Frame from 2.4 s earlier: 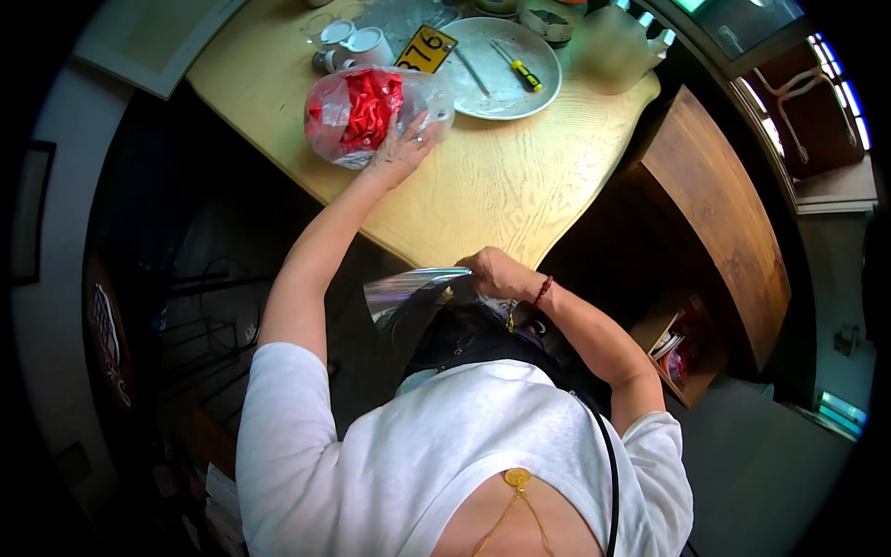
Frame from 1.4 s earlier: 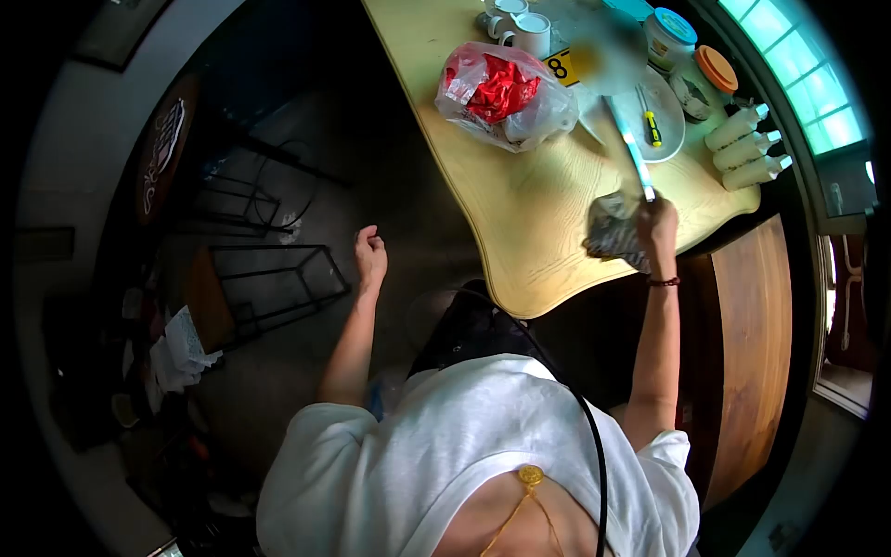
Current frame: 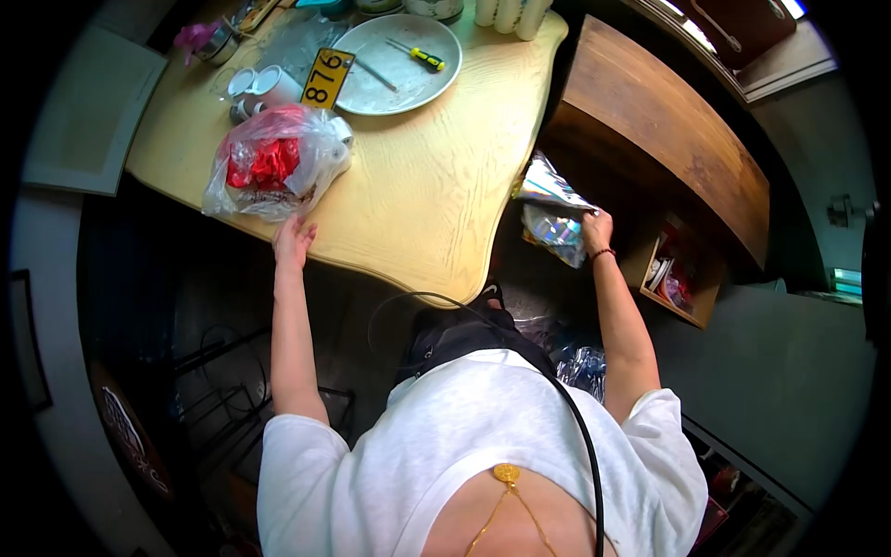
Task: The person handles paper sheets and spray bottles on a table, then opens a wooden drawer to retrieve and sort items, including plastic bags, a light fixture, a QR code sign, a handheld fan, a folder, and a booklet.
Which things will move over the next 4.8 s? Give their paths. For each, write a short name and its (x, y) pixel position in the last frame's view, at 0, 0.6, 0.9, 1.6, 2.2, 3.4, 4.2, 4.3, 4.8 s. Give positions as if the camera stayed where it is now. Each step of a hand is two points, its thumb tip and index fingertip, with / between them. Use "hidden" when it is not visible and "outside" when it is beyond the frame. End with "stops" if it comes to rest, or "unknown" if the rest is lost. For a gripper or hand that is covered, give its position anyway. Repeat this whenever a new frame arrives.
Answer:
holographic foil bag: (554, 212) (747, 267) (695, 173) (697, 96) (562, 210) (365, 191) (377, 180) (379, 190) (379, 190)
white recessed light fixture: (659, 273) (659, 273) (659, 273) (659, 273) (659, 273) (659, 273) (661, 269) (658, 269) (690, 276)
left hand: (295, 215)/(298, 215) (307, 240)/(306, 237) (394, 201)/(386, 195) (488, 223)/(476, 217) (554, 209)/(539, 206) (354, 177)/(336, 198) (432, 199)/(411, 193) (459, 199)/(442, 195) (616, 183)/(608, 177)
right hand: (583, 212)/(580, 209) (757, 273)/(757, 276) (686, 194)/(683, 185) (693, 98)/(690, 98) (619, 175)/(622, 169) (613, 281)/(611, 289) (659, 279)/(663, 282) (659, 279)/(662, 283) (700, 286)/(697, 286)

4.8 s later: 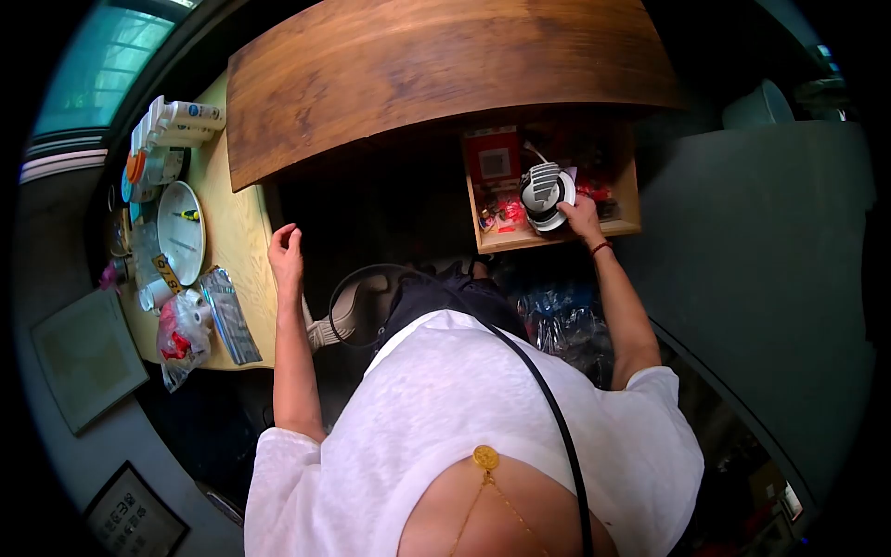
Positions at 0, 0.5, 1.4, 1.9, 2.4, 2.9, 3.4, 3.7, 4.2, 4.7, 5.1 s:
white recessed light fixture: (546, 194) (579, 179) (423, 159) (234, 241) (211, 316) (177, 274) (181, 243) stops
left hand: (296, 231)/(294, 226) (564, 208)/(545, 142) (368, 160)/(434, 130) (216, 269)/(239, 234) (211, 319)/(201, 321) (178, 270)/(170, 282) (186, 236)/(170, 257) (189, 243)/(171, 262) (313, 170)/(303, 158) (417, 183)/(419, 177) (394, 166)/(396, 163)
right hand: (559, 204)/(561, 202) (600, 199)/(592, 190) (568, 203)/(564, 203) (494, 209)/(492, 211) (439, 213)/(444, 219) (454, 230)/(460, 237) (514, 290)/(520, 285) (528, 245)/(539, 239) (525, 229)/(545, 221) (512, 170)/(524, 172) (524, 168)/(527, 170)

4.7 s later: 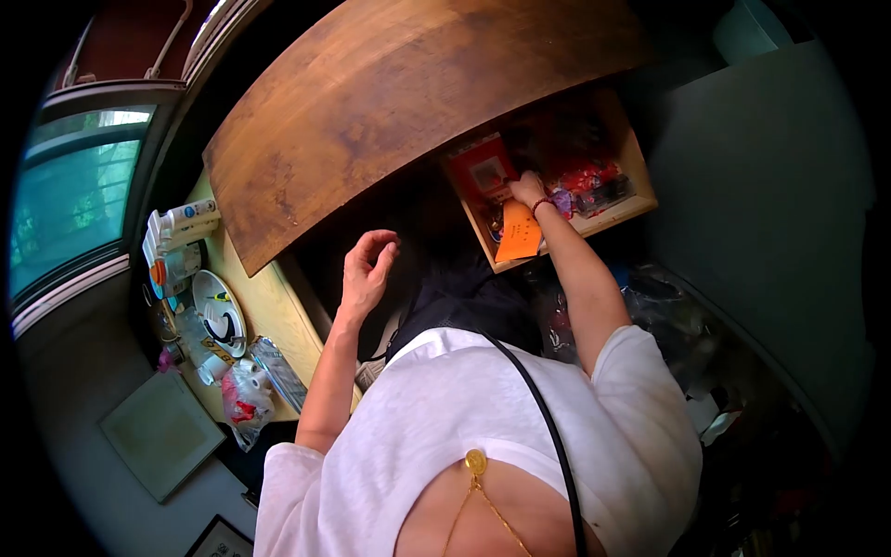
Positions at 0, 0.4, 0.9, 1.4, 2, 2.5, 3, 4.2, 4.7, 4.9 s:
red QR code sign: (484, 170) (493, 176) (516, 199) (587, 184) (545, 277) (567, 209) (461, 198) (351, 277) (198, 338) (214, 348)
left hand: (394, 246)/(395, 238) (369, 233)/(372, 227) (384, 249)/(386, 243) (397, 253)/(399, 242) (512, 239)/(517, 213) (538, 190)/(528, 197) (425, 185)/(448, 185) (289, 277)/(308, 279) (204, 356)/(213, 351) (227, 355)/(234, 353)
right hand: (502, 181)/(518, 177) (517, 171)/(522, 171) (544, 196)/(541, 201) (620, 221)/(605, 218) (552, 247)/(563, 230) (556, 220)/(600, 159) (602, 194)/(620, 171) (354, 212)/(338, 188) (401, 179)/(398, 179) (463, 183)/(460, 185)

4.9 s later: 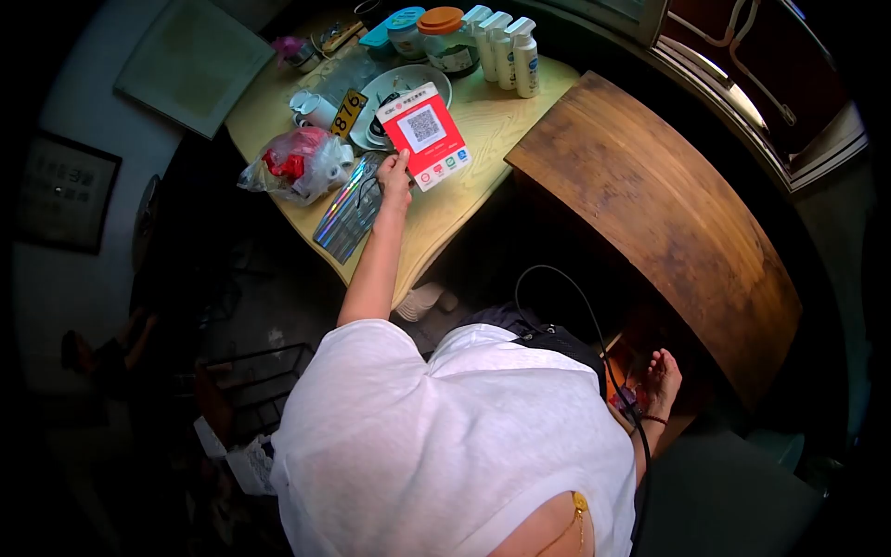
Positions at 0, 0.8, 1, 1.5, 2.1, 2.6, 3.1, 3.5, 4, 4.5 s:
clear tube of pens: hidden hidden hidden hidden (694, 391) (677, 362) (670, 213) stops
round printed handheld fan: hidden hidden hidden hidden hidden hidden (660, 373) (660, 373) (662, 386) (688, 422)
pink translucent folder: hidden hidden hidden hidden hidden hidden hidden hidden (644, 396) (653, 413)
gray felt pouch: hidden hidden hidden hidden hidden hidden hidden hidden (643, 406) (648, 440)
left hand: (406, 149)/(410, 157) (394, 171)/(388, 172) (396, 193)/(387, 194) (435, 194)/(433, 197) (688, 354)/(696, 332) (676, 358)/(679, 328) (662, 206)/(651, 205) (658, 227)/(639, 209) (651, 226)/(636, 210) (648, 226)/(636, 210)
right hand: (669, 351)/(664, 348) (633, 419)/(637, 415) (637, 416)/(647, 407) (645, 415)/(659, 403) (706, 417)/(702, 397) (679, 381)/(656, 370) (645, 405)/(644, 406) (653, 401)/(651, 413) (668, 397)/(667, 393) (681, 437)/(690, 438)

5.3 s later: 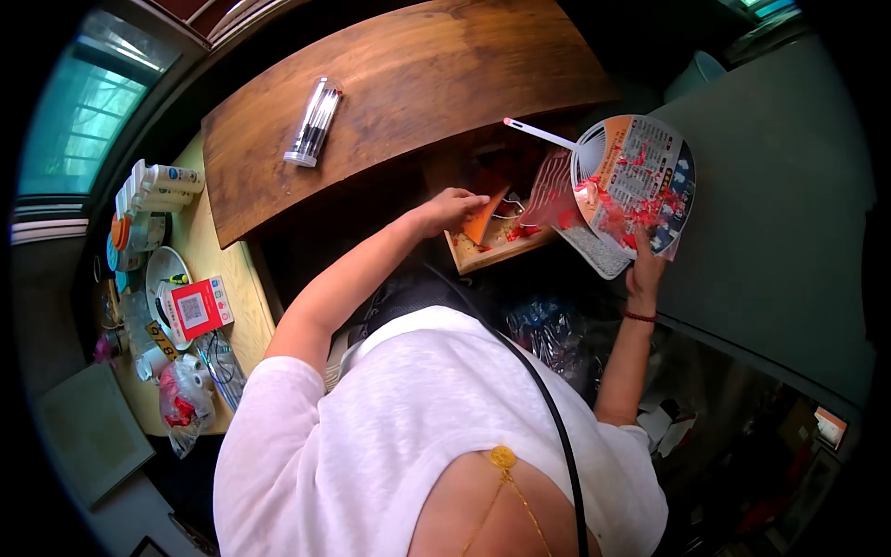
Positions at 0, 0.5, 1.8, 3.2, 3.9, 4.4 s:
clear tube of pens: (313, 123) (313, 123) (313, 123) (313, 123) (312, 119) (240, 141)
round printed handheld fan: (632, 181) (607, 183) (551, 198) (629, 194) (619, 123) (389, 123)
pink translucent folder: (554, 195) (528, 187) (496, 237) (516, 226) stops
gray felt pouch: (599, 251) (576, 242) (573, 241) hidden hidden hidden
left hand: (488, 201)/(482, 206) (498, 188)/(493, 187) (492, 215)/(471, 218) (449, 236)/(444, 216) (321, 134)/(299, 137) (265, 145)/(242, 139)
right hand: (641, 225)/(655, 211) (623, 226)/(628, 209) (600, 207)/(587, 201) (584, 212)/(585, 214) (568, 173)/(561, 179) (416, 187)/(415, 198)

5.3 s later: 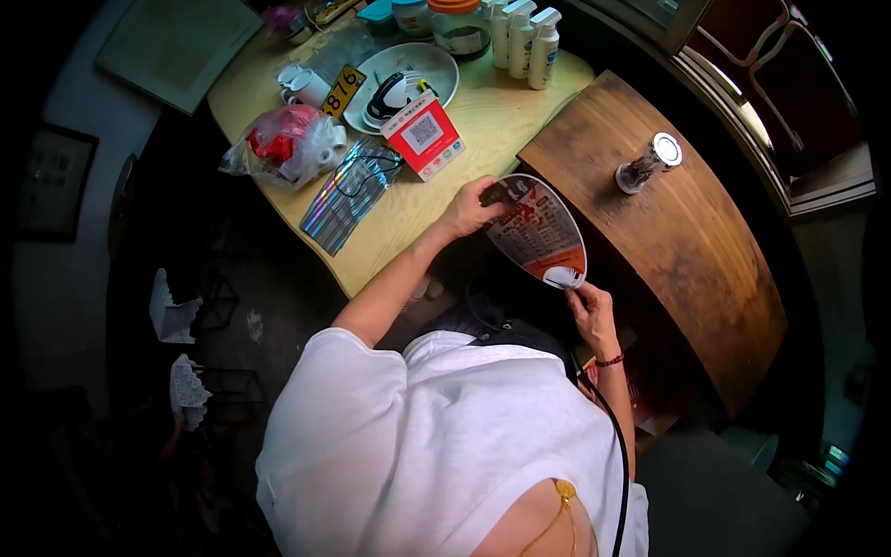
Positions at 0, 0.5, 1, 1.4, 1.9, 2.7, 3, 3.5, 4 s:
clear tube of pens: (647, 163) (629, 154) (494, 113) (483, 106) (481, 127) stops
round printed handheld fan: (536, 231) (390, 230) (339, 247) (334, 226) (350, 222) hidden hidden (606, 400) (606, 400)
pink translucent folder: (613, 383) (613, 383) (613, 383) (613, 383) (613, 383) (645, 391) (643, 374) (657, 335) (687, 314)
gray felt pouch: hidden hidden hidden hidden (657, 424) (657, 424) (657, 424) (660, 411) (667, 396)
left hand: (507, 211)/(503, 192) (355, 226)/(356, 216) (309, 251)/(312, 250) (315, 243)/(314, 242) (381, 197)/(369, 178) (640, 399)/(682, 392) (660, 380)/(668, 384) (673, 362)/(674, 361) (703, 355)/(700, 353)
right hand: (567, 289)/(568, 280) (615, 158)/(632, 152) (483, 128)/(501, 118) (471, 124)/(487, 112) (550, 201)/(567, 186) (659, 423)/(657, 420) (662, 427)/(652, 413) (647, 412)/(647, 410) (637, 404)/(639, 400)

